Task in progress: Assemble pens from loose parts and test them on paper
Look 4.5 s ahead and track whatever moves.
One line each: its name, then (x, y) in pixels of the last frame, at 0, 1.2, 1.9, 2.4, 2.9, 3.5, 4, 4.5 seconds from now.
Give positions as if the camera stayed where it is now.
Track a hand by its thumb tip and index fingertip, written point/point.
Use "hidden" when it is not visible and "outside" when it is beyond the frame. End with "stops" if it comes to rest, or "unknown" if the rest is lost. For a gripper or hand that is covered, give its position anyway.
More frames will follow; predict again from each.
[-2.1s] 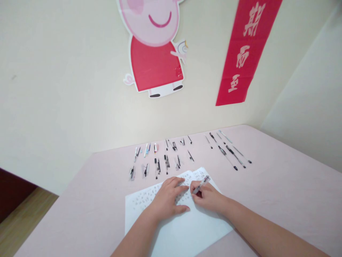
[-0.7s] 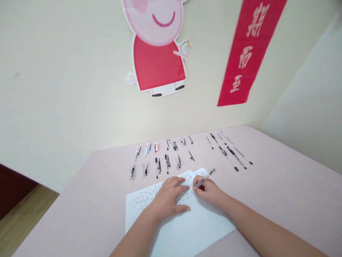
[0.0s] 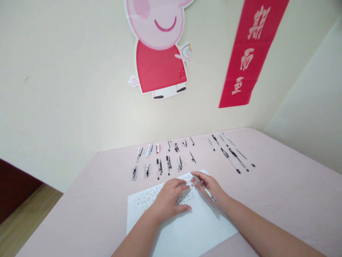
assembled clear gel pen: (205, 189) (192, 196) (183, 187) (182, 179) (197, 156) (207, 141) stops
left hand: (193, 213)/(192, 188) (190, 206)/(195, 198) (184, 189)/(184, 188) (184, 190)/(186, 185) (184, 195)/(188, 190) stops
right hand: (194, 182)/(190, 175) (194, 186)/(186, 175) (190, 191)/(187, 191) (189, 194)/(187, 190) unknown

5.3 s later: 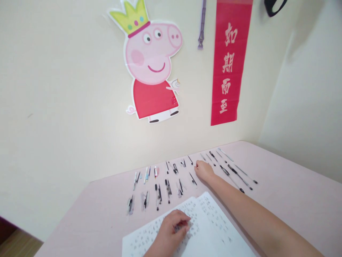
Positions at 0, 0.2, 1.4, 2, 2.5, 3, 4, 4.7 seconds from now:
clear pen barrel: hidden (194, 165) (168, 207) (166, 208) (167, 208) (167, 208) (165, 206) (156, 200)
black ink refill: (190, 159) (190, 159) (190, 159) (190, 159) (193, 163) (195, 163) (200, 171) (179, 191)
left hand: (188, 228)/(191, 222) (187, 227)/(191, 222) (172, 204)/(176, 200) (172, 202)/(176, 204) (172, 203)/(176, 204) (172, 202)/(177, 205) (172, 206)/(172, 203) (160, 200)/(161, 199)
right hand: (196, 166)/(197, 167) (194, 168)/(195, 167) (178, 210)/(180, 211) (196, 172)/(193, 169) (195, 175)/(199, 172) (197, 174)/(198, 171) (212, 176)/(208, 175) (193, 198)/(192, 199)

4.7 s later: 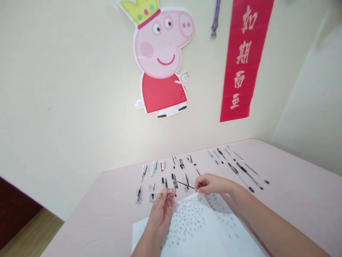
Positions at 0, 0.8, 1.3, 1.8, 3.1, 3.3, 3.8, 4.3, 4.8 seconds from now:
clear pen barrel: (163, 192) (161, 193) (162, 195) (171, 197) (170, 197) (170, 197) (170, 197) (170, 196) (166, 195)
black ink refill: (185, 185) (185, 193) (180, 193) (169, 196) (168, 196) (168, 196) (168, 196) (168, 195) (164, 195)
small black pen tip: (195, 165) (195, 165) (195, 165) (195, 165) (195, 165) (195, 165) (195, 163) (204, 165) (188, 174)
left hand: (166, 192)/(167, 191) (171, 192)/(170, 190) (175, 194)/(173, 191) (178, 198)/(177, 195) (178, 198)/(177, 196) (178, 198)/(178, 196) (178, 198)/(177, 197) (177, 198)/(177, 196) (173, 195)/(173, 193)
right hand: (200, 193)/(198, 193) (202, 196)/(198, 197) (199, 194)/(191, 194) (187, 202)/(178, 190) (198, 171)/(195, 170) (201, 168)/(196, 166) (201, 169)/(193, 168) (204, 167)/(199, 164) (189, 176)/(185, 176)

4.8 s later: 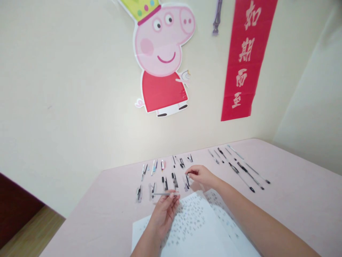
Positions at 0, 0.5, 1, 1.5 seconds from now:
small black pen tip: (189, 173) (179, 188) stops
right hand: (189, 176)/(185, 176) (181, 194)/(180, 188) stops

